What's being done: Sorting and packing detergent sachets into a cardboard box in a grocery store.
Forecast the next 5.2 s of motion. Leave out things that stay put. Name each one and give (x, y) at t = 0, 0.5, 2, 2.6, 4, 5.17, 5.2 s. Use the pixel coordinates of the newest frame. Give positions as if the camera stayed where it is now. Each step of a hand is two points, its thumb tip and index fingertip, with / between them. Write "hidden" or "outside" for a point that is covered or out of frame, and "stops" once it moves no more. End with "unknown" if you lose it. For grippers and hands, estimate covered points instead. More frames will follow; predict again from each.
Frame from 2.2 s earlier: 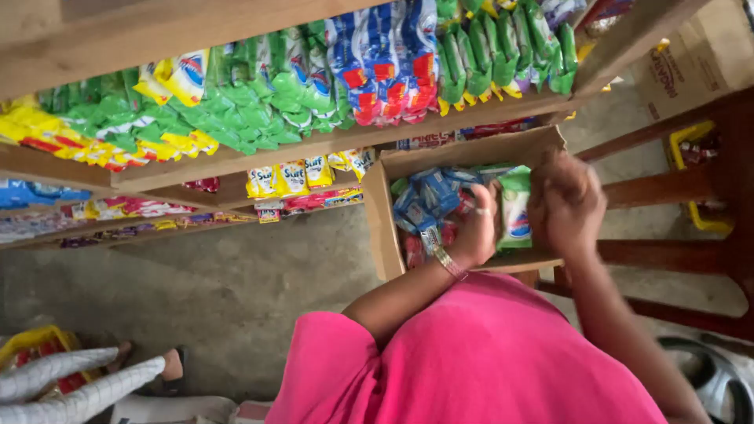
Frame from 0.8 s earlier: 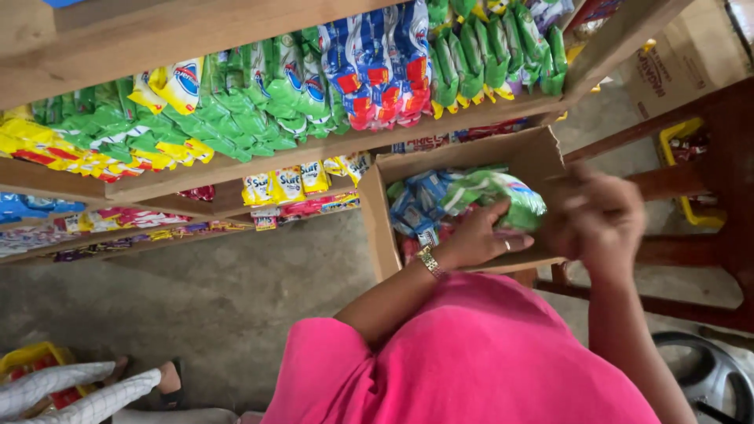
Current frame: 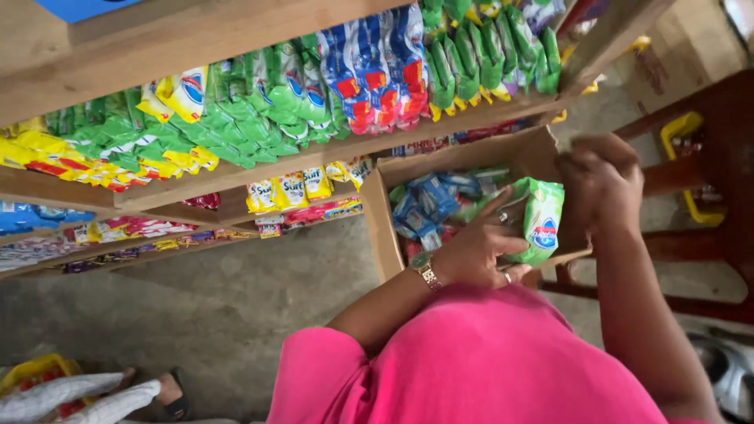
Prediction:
brown wiping cloth: (583, 177) (559, 231) (546, 221) (558, 207) (568, 228) (588, 219) (597, 218)
green detergent sachet strip: (533, 219) (514, 217) (506, 179) (518, 191) (533, 195) hidden hidden
left hand: (521, 266)/(518, 258) (514, 269)/(512, 265) (452, 169)/(522, 150) (545, 259)/(551, 233) (544, 202)/(561, 170) (475, 161)/(481, 161) (468, 163)/(471, 160)
right hand: (578, 180)/(578, 161) (564, 217)/(551, 198) (535, 218)/(546, 216) (553, 208)/(564, 187) (570, 211)/(585, 204) (588, 206)/(584, 197) (591, 206)/(593, 195)

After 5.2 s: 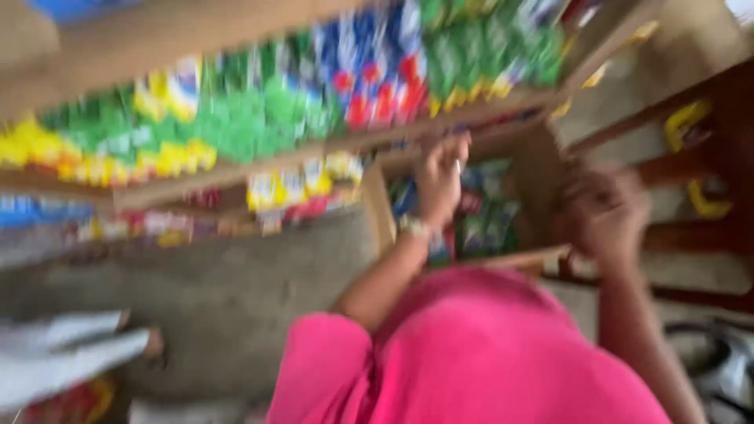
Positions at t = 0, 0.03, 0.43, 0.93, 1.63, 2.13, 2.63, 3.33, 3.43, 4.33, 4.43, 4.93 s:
brown wiping cloth: (580, 203) (589, 201) (543, 245) (513, 245) (498, 240) (477, 225) (500, 266) (488, 182) (498, 179) (514, 191) (496, 190) (507, 211)
green detergent sachet strip: hidden hidden hidden hidden (473, 212) (467, 217) (461, 222) (475, 241) (472, 235) (460, 194) (445, 205) (470, 177)
left hand: (462, 149)/(469, 149) (456, 151)/(459, 148) (464, 209)/(457, 231) (480, 232)/(480, 232) (464, 222)/(470, 212) (460, 200)/(467, 206) (448, 190)/(474, 197) (451, 199)/(468, 197) (446, 201)/(468, 209) (478, 223)/(474, 210) (486, 249)/(482, 226) (472, 232)/(469, 220)
right hand: (579, 190)/(574, 181) (583, 189)/(584, 178) (536, 245)/(547, 229) (513, 254)/(518, 235) (497, 246)/(504, 199) (470, 225)/(477, 215) (494, 278)/(487, 259) (483, 195)/(488, 183) (491, 188)/(497, 181) (497, 193)/(511, 183) (486, 187)/(498, 174) (484, 202)/(486, 181)

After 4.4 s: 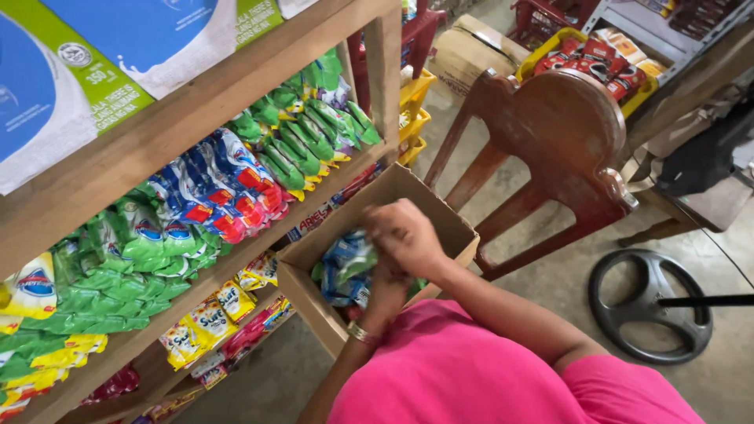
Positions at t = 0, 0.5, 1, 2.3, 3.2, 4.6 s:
brown wiping cloth: (382, 230) (401, 241) (397, 240) (369, 226) (378, 221) (397, 250)
green detergent sachet strip: (359, 259) (361, 228) (375, 222) (404, 278) (370, 201) (350, 242)
left hand: (414, 277)/(400, 259) (390, 272)/(383, 263) (334, 233)/(362, 227) (333, 244)/(379, 221) (320, 233)/(362, 213) (307, 242)/(339, 227)
right hand: (373, 232)/(375, 217) (379, 244)/(370, 227) (398, 253)/(381, 232) (365, 230)/(368, 219) (373, 228)/(372, 212) (388, 256)/(368, 235)

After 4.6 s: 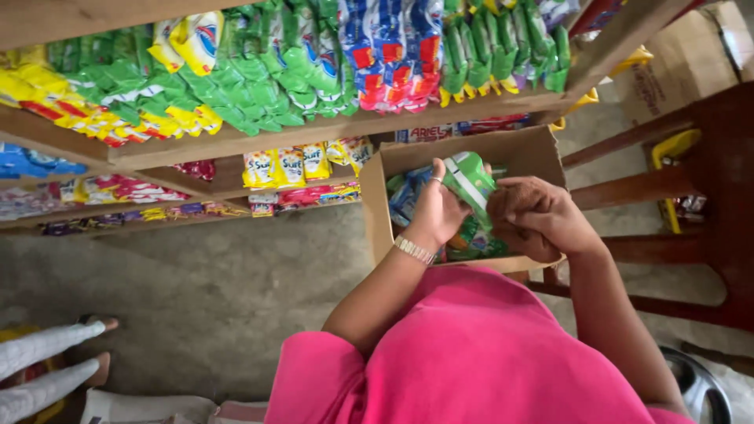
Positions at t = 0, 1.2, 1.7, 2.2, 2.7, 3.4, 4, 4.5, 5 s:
brown wiping cloth: (518, 220) (530, 191) (544, 152) (559, 226) (587, 225) (614, 222) (568, 247) (528, 275) (576, 261)
green detergent sachet strip: (470, 185) (502, 203) (510, 206) (523, 193) (555, 189) (572, 186) (534, 195) (528, 222) (546, 201)
left hand: (436, 158)/(467, 165) (503, 233)/(507, 208) (512, 234)/(512, 220) (506, 236)/(506, 223) (507, 228)/(501, 195) (485, 237)/(484, 210) (526, 235)/(517, 198) (541, 226)/(529, 196) (474, 199)/(489, 163)
right hand: (505, 220)/(502, 189) (525, 188)/(531, 168) (527, 144)/(541, 158) (558, 206)/(542, 156) (594, 197)/(587, 161) (649, 183)/(663, 165) (574, 221)/(570, 189) (527, 253)/(534, 207) (583, 239)/(609, 199)

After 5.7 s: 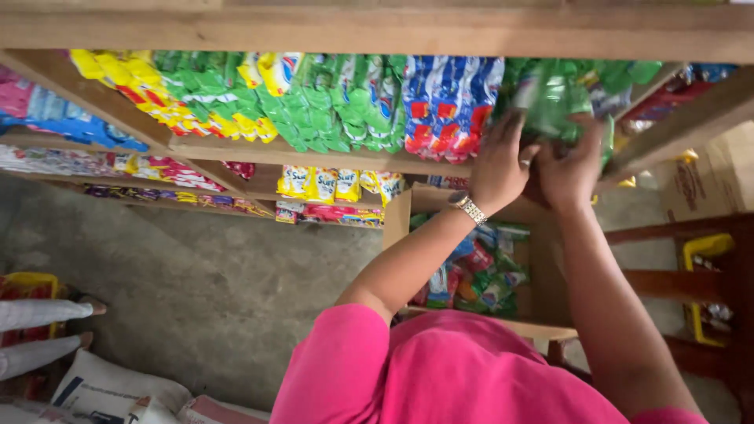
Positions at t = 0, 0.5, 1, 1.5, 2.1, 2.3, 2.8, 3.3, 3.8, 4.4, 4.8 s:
brown wiping cloth: (544, 177) (538, 159) (542, 169) (555, 191) (547, 307) (547, 297) (553, 298) (538, 302) (549, 294) (526, 253) (519, 242)
green detergent sachet strip: (551, 104) (527, 88) (531, 71) (564, 124) hidden hidden hidden hidden hidden hidden hidden
green detergent sachet strip: hidden hidden hidden hidden hidden hidden (499, 285) (472, 247) (435, 267) (493, 272) (504, 221)
left hand: (535, 149)/(525, 119) (499, 145)/(522, 103) (537, 105)/(532, 87) (545, 132)/(557, 99) (485, 306)/(475, 303) (488, 300)/(482, 301) (501, 292)/(491, 289) (479, 245)/(477, 241) (436, 267)/(429, 270) (471, 234)/(502, 256) (496, 243)/(506, 231)
right hand: (548, 146)/(571, 122) (547, 128)/(553, 98) (540, 131)/(554, 98) (566, 156)/(579, 111) (535, 302)/(549, 289) (536, 295)/(548, 285) (542, 295)/(551, 284) (529, 294)/(540, 284) (544, 285)/(551, 282) (523, 256)/(534, 240) (512, 239)/(516, 227)

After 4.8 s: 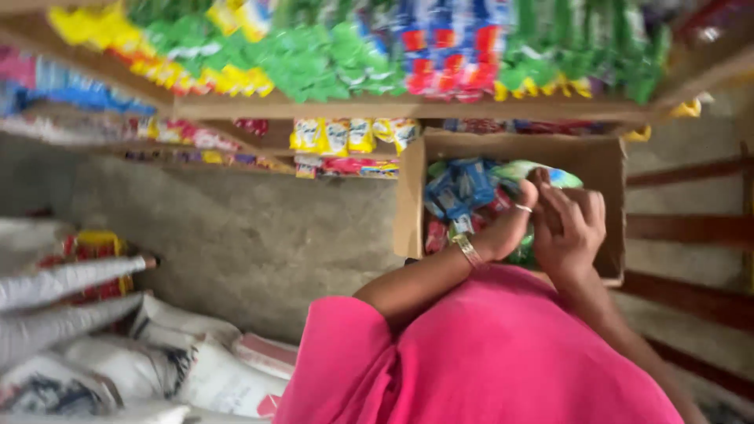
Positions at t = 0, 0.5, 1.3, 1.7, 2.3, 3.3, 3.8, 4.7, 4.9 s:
brown wiping cloth: (551, 203) (527, 208) (565, 150) (664, 151) (523, 179) (584, 144) (568, 172) (578, 173) (537, 190)
green detergent sachet strip: (536, 178) (563, 152) (524, 205) (581, 209) (477, 173) (501, 160) (496, 190) (479, 168) (479, 162)
left hand: (526, 202)/(538, 188) (535, 237)/(541, 214) (511, 237)/(521, 207) (532, 253)/(539, 227) (490, 190)/(524, 206) (443, 153)/(505, 126) (470, 147)/(507, 155) (505, 160)/(502, 131) (503, 167)/(488, 122)
right hand: (543, 200)/(548, 186) (515, 210)/(514, 188) (560, 170)/(571, 150) (639, 165)/(654, 145) (519, 178)/(535, 148) (553, 167)/(572, 131) (555, 181)/(560, 166) (552, 173)/(575, 162) (529, 193)/(546, 193)

